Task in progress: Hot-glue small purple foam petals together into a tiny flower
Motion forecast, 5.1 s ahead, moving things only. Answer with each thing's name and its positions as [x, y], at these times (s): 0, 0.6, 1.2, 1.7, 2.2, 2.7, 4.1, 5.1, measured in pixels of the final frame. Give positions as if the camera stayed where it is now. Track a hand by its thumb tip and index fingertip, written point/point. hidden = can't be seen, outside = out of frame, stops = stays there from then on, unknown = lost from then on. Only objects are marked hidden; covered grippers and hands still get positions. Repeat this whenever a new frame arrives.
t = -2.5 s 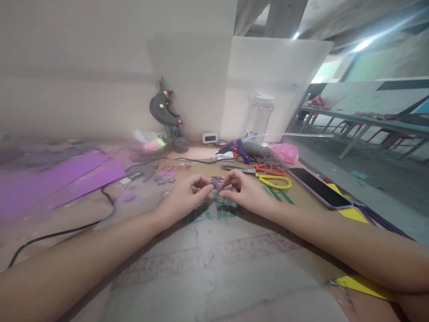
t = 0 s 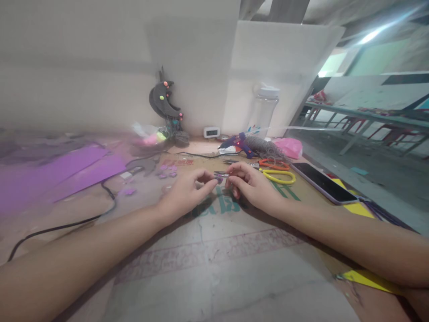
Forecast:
left hand: [217, 182]/[215, 185] [220, 184]/[217, 190] [219, 185]/[220, 184] [220, 186]/[221, 186] [218, 182]/[218, 185] [220, 183]/[220, 184] [218, 180]/[217, 183] [220, 184]/[220, 176]
right hand: [230, 178]/[227, 174] [229, 179]/[228, 182] [226, 180]/[228, 185] [225, 180]/[227, 186] [226, 182]/[227, 183] [224, 181]/[227, 182] [223, 181]/[223, 178] [225, 178]/[223, 183]

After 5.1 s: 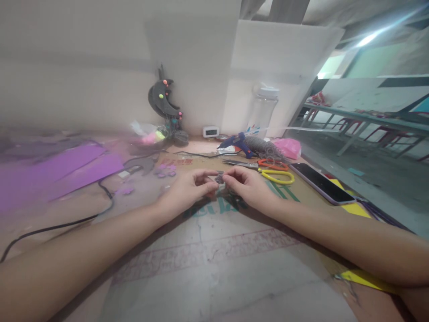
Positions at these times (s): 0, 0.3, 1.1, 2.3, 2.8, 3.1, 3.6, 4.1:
small purple foam flower: [219, 180] [219, 179] [221, 184] [223, 186] [220, 181] [219, 183] [215, 184] [208, 177]
gray yarn strand: hidden hidden hidden [227, 199] [226, 194] [229, 196] [233, 188] [229, 184]
left hand: [219, 184]/[219, 176] [217, 176]/[215, 176] [219, 185]/[218, 191] [220, 188]/[220, 194] [219, 184]/[218, 191] [218, 185]/[217, 191] [212, 183]/[209, 190] [207, 175]/[203, 182]
right hand: [224, 178]/[223, 182] [223, 177]/[224, 183] [223, 181]/[222, 183] [226, 174]/[224, 180] [222, 180]/[220, 181] [222, 180]/[220, 184] [252, 157]/[249, 162] [243, 171]/[240, 174]

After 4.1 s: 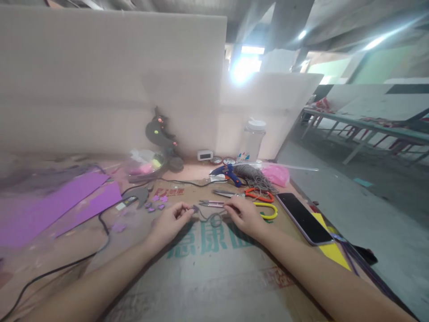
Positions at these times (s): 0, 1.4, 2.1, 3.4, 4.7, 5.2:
small purple foam flower: [196, 209] [200, 224] [199, 220] [198, 225] [198, 214] [199, 213]
gray yarn strand: [214, 218] [204, 237] [203, 233] hidden hidden hidden
left hand: [193, 209]/[191, 214] [196, 228]/[195, 231] [196, 221]/[193, 224] [194, 225]/[195, 225] [195, 216]/[196, 217] [196, 218]/[196, 218]
right hand: [226, 207]/[224, 208] [202, 221]/[200, 225] [201, 218]/[200, 217] [200, 226]/[200, 229] [198, 215]/[200, 213] [199, 213]/[203, 215]

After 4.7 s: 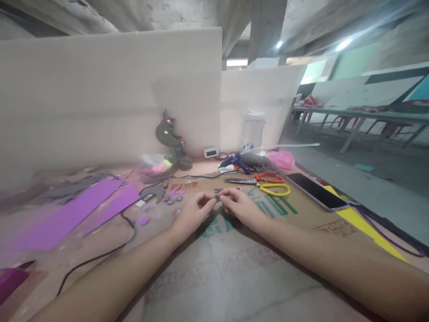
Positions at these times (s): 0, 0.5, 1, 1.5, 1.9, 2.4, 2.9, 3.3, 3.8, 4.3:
right hand: [218, 197]/[219, 198] [219, 196]/[222, 199] [219, 194]/[221, 199] [219, 200]/[221, 203] [219, 197]/[222, 205] [220, 194]/[223, 199] [224, 190]/[228, 196] [224, 192]/[225, 196] [245, 168]/[245, 159] [235, 167]/[239, 167]

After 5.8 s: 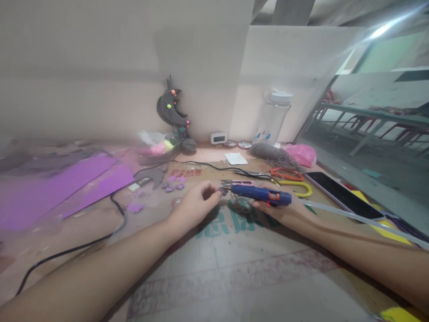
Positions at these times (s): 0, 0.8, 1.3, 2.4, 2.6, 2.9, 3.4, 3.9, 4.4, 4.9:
gray yarn strand: [239, 207] [241, 207] [241, 207] [241, 205] [242, 205] [242, 205] [243, 205] [240, 203] [229, 202] [232, 208]
blue hot glue gun: [259, 193] [259, 193] [260, 193] [269, 143] [248, 144] [244, 149] stops
right hand: [252, 203]/[247, 193] [251, 201]/[252, 198] [251, 201]/[257, 202] [263, 150]/[261, 160] [248, 150]/[253, 153] [243, 155]/[247, 157] [247, 180]/[241, 169] [237, 190]/[234, 183] [226, 189]/[223, 188] [226, 191]/[230, 192]

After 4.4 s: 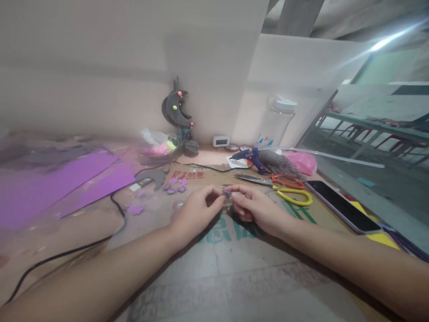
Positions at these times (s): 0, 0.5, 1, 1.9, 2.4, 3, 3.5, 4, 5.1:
left hand: [223, 198]/[222, 202] [227, 202]/[227, 206] [225, 197]/[224, 200] [225, 199]/[226, 201] [225, 195]/[227, 201] [214, 183]/[216, 189] [218, 192]/[217, 190] [212, 190]/[217, 188] [227, 204]/[229, 200]
right hand: [230, 196]/[225, 193] [230, 198]/[233, 198] [231, 195]/[230, 201] [228, 202]/[231, 204] [229, 200]/[232, 203] [231, 198]/[232, 200] stops

